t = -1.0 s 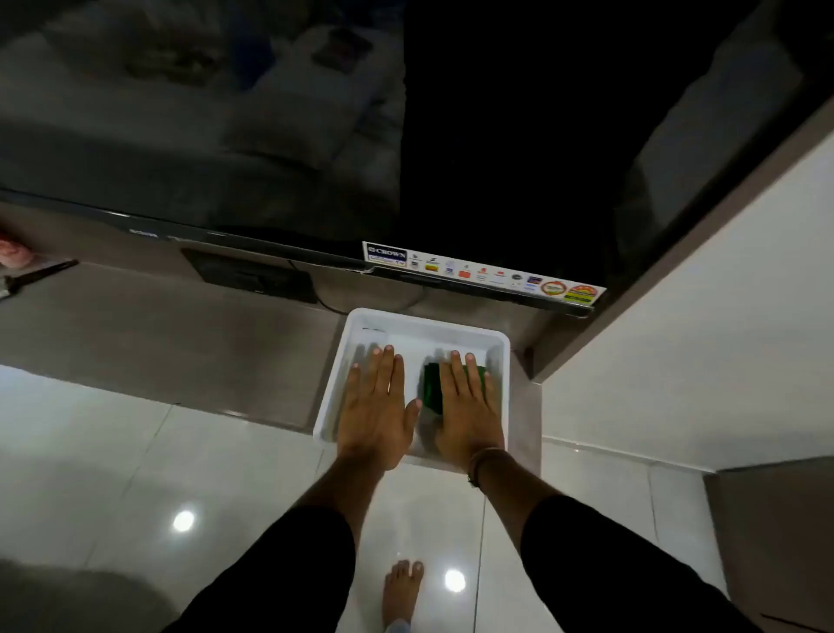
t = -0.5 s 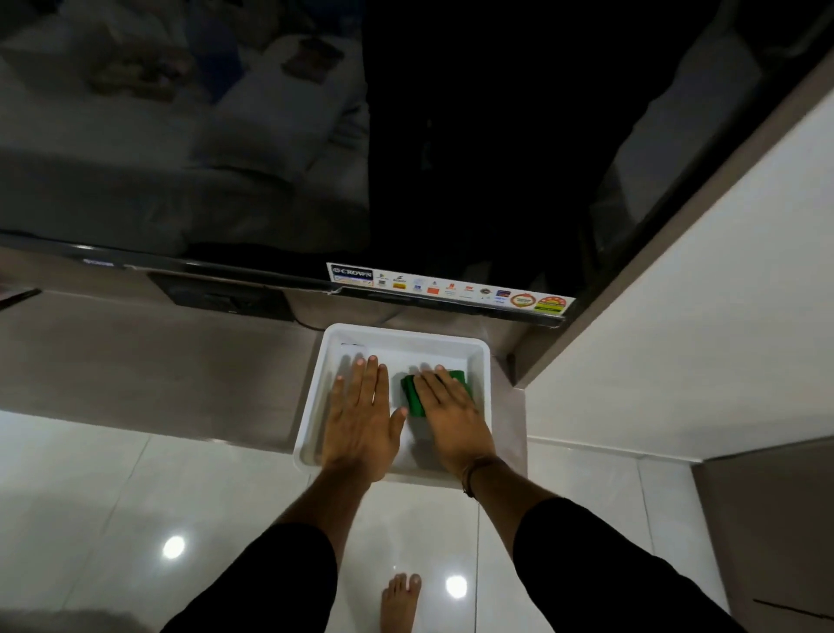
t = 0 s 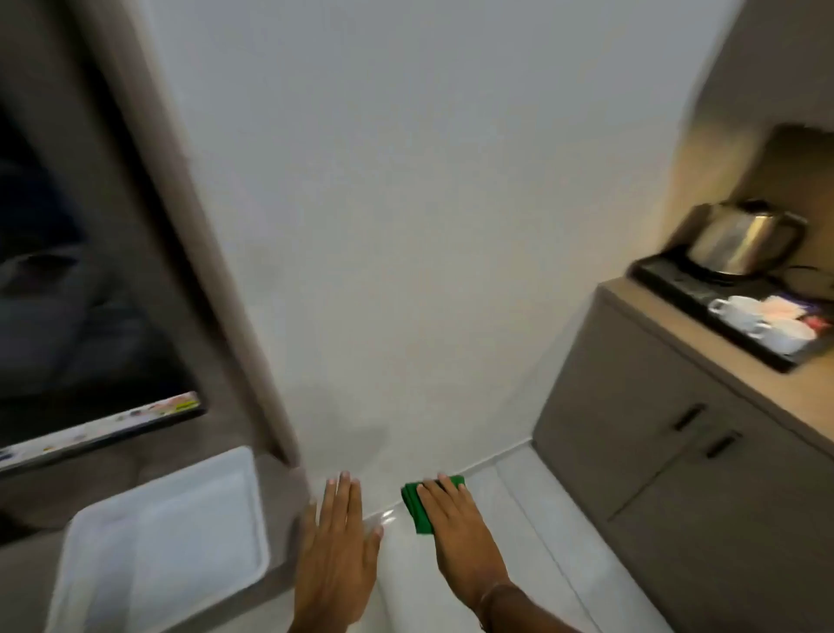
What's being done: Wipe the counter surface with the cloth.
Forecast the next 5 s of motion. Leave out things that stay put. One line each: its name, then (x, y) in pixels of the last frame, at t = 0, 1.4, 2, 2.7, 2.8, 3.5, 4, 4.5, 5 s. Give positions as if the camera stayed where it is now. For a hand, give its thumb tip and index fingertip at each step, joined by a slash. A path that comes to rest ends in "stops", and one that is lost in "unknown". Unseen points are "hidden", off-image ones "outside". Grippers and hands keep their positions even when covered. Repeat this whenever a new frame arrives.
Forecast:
green cloth: (431, 502) outside outside outside outside outside outside outside outside
left hand: (379, 515)/(357, 496) outside outside outside outside outside stops
right hand: (454, 530)/(424, 478) outside outside outside outside outside outside outside outside

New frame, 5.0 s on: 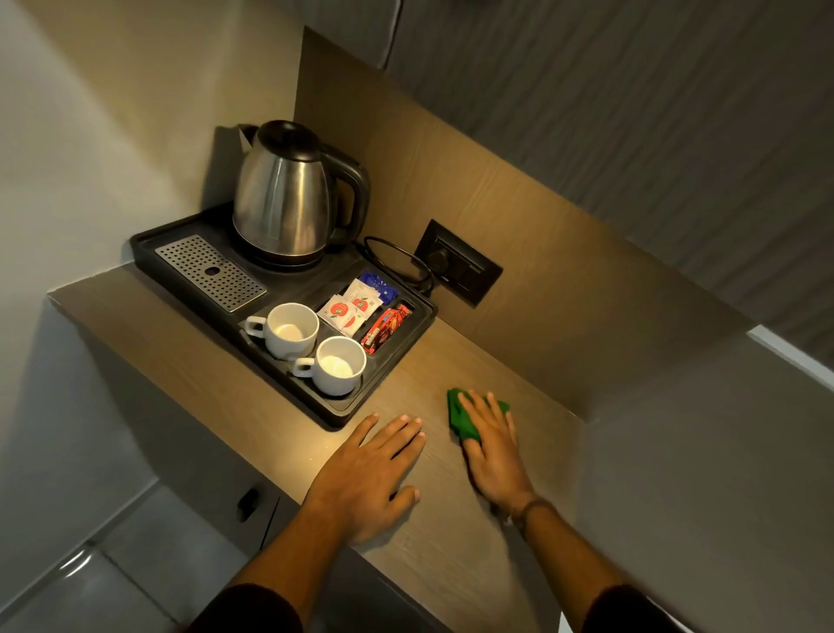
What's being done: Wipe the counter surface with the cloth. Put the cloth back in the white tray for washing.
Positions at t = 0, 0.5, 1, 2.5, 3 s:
green cloth: (474, 414) (488, 404) (505, 473) hidden hidden
right hand: (470, 436)/(463, 392) (473, 428)/(475, 386) (487, 493)/(499, 445) unknown

